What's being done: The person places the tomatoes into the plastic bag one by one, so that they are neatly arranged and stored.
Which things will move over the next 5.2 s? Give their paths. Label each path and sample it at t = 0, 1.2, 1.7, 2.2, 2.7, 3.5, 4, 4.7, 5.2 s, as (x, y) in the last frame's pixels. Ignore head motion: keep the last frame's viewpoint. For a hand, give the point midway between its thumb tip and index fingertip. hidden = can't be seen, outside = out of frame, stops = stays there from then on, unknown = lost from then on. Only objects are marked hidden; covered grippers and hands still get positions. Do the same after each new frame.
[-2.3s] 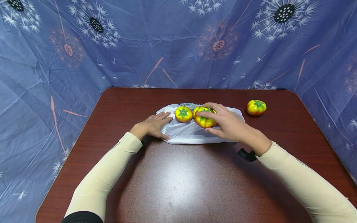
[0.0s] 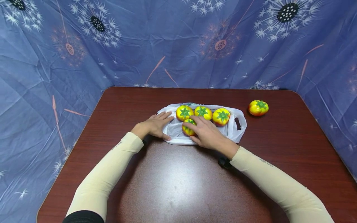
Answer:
right hand: (189, 131) (191, 130) (193, 126) (201, 122) (218, 113) (247, 102) (255, 103) (258, 107) (259, 107)

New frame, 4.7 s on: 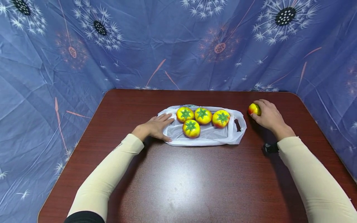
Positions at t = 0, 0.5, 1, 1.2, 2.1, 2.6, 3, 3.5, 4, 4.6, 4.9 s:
yellow-red tomato: (257, 110) (257, 110) (256, 109) (257, 110) (261, 110) (263, 109) (262, 107) (258, 102) (248, 95) (233, 98) (225, 103)
right hand: (257, 108) (258, 108) (258, 108) (256, 109) (261, 109) (264, 108) (263, 106) (260, 101) (248, 98) (234, 103) (227, 108)

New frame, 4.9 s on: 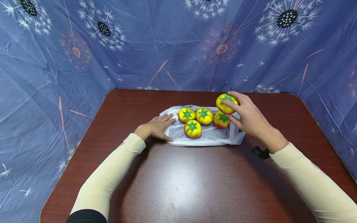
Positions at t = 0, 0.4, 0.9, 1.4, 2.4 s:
yellow-red tomato: (227, 103) (219, 112) (215, 121) (212, 127) (211, 130)
right hand: (228, 109) (220, 118) (216, 127) (214, 133) (212, 135)

